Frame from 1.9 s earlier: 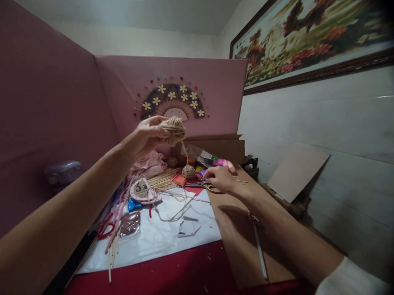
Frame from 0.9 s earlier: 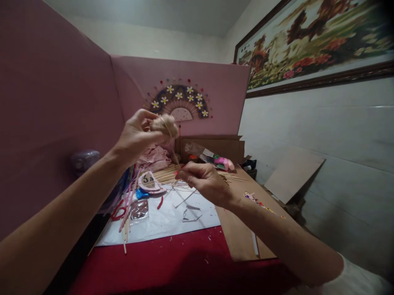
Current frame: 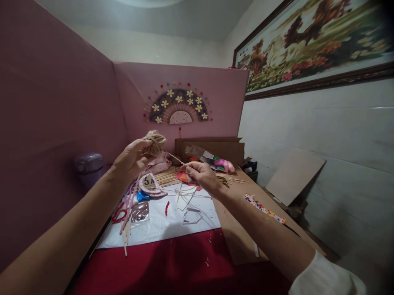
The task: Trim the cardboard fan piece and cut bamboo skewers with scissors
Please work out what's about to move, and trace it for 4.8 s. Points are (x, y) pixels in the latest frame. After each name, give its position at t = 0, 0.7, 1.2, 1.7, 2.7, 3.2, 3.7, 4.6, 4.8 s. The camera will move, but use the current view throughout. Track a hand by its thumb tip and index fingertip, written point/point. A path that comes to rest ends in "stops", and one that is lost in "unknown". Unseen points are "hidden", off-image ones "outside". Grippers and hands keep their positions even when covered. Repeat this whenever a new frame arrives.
large ball of jute twine: (155, 143) (149, 150) (145, 144) (168, 193) (178, 207) stops
left hand: (153, 143)/(154, 138) (143, 148)/(145, 142) (139, 142)/(141, 135) (171, 190)/(172, 182) (192, 191)/(191, 195) (182, 190)/(180, 195) (192, 188)/(192, 184) (186, 228)/(189, 237) (177, 250)/(180, 263)
right hand: (185, 167)/(182, 170) (186, 176)/(183, 180) (164, 188)/(168, 189) (195, 189)/(199, 193) (196, 192)/(195, 193) (198, 185)/(196, 185) (196, 175)/(198, 179) (203, 223)/(204, 227) (217, 249)/(215, 257)

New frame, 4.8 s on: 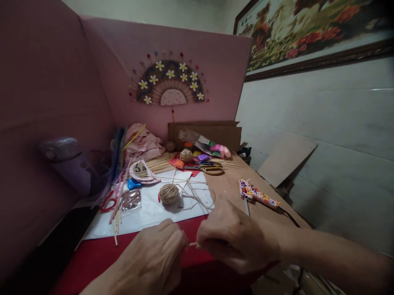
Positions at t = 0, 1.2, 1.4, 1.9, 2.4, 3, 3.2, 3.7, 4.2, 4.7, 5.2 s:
large ball of jute twine: (169, 195) (169, 195) (169, 195) (169, 195) (169, 195) (171, 196) (172, 188) (157, 195) (139, 192) (146, 188) (161, 201)
left hand: (167, 243)/(171, 257) (183, 236)/(185, 248) (164, 230)/(162, 244) (184, 221)/(191, 216) (170, 253)/(169, 271) (173, 201)/(178, 185) (177, 198)/(181, 182) (158, 201)/(169, 182) (132, 199)/(140, 172) (147, 190)/(148, 176) (183, 193)/(191, 181)
right hand: (212, 240)/(210, 248) (201, 233)/(201, 240) (204, 234)/(207, 241) (194, 218)/(203, 227) (205, 250)/(212, 258) (211, 225)/(211, 230) (207, 207)/(205, 203) (177, 184)/(178, 192) (179, 187)/(180, 195) (193, 185)/(193, 185) (195, 189)/(193, 191)

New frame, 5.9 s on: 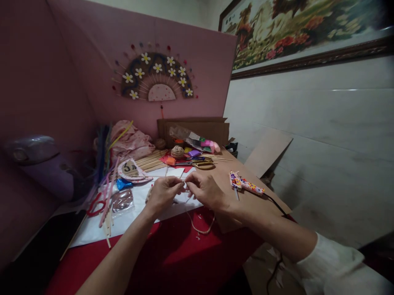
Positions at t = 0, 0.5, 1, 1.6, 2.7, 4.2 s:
left hand: (186, 184)/(186, 187) (183, 184)/(187, 184) (184, 184)/(186, 186) (183, 186)/(186, 184) (178, 176)/(179, 179) (179, 180)/(181, 183)
right hand: (188, 183)/(185, 185) (188, 181)/(186, 180) (189, 183)/(185, 184) (186, 184)/(185, 187) (183, 176)/(183, 180) (182, 180)/(181, 182)

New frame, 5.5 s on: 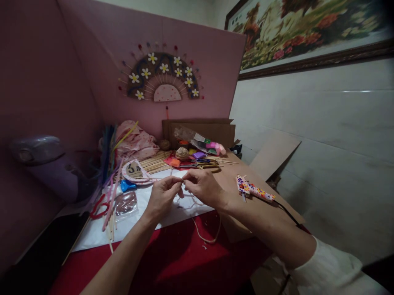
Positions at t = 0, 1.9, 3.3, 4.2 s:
large ball of jute twine: hidden (163, 201) (161, 198) (155, 193)
left hand: (183, 183)/(186, 185) (181, 177)/(178, 181) (171, 191)/(173, 188) (149, 186)/(156, 182)
right hand: (187, 181)/(182, 184) outside (189, 180)/(190, 183) (176, 194)/(179, 197)

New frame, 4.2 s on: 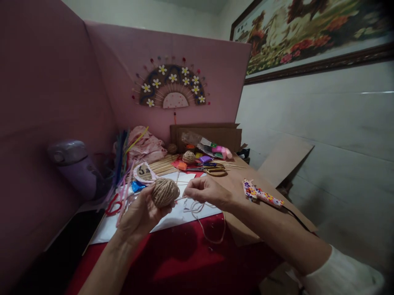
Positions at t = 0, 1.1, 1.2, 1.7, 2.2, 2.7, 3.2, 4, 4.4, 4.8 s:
large ball of jute twine: (165, 193) (163, 189) (164, 192) (174, 203) (174, 199) (176, 195) (179, 198) (188, 215) (180, 202) (181, 211)
left hand: (159, 186)/(166, 183) (156, 186)/(158, 178) (157, 188)/(162, 181) (167, 192)/(176, 189) (165, 192)/(174, 188) (168, 192)/(170, 184) (182, 200)/(180, 189) (186, 215)/(188, 200) (185, 205)/(180, 190) (178, 208)/(181, 196)
right hand: (184, 194)/(186, 197) (195, 200)/(199, 203) (195, 195)/(198, 199) (189, 192)/(191, 196) (186, 195)/(190, 203) (189, 195)/(190, 199) (188, 195)/(190, 199) (189, 196)/(191, 198) (189, 202)/(193, 206) (189, 197)/(195, 200)

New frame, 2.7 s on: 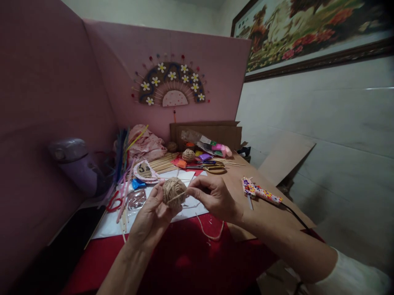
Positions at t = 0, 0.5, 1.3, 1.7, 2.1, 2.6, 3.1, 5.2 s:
large ball of jute twine: (174, 192) (177, 194) (185, 211) (178, 198) (178, 207) (161, 190) (166, 192) (176, 152)
left hand: (167, 189)/(168, 181) (180, 196)/(178, 186) (184, 211)/(186, 197) (183, 202)/(178, 187) (175, 205)/(179, 193) (158, 189)/(162, 180) (167, 193)/(168, 182) (176, 156)/(177, 145)
right hand: (186, 192)/(188, 195) (185, 192)/(187, 195) (188, 193)/(189, 194) (187, 198)/(191, 203) (188, 194)/(193, 197) (184, 201)/(188, 209) (181, 206)/(183, 214) unknown

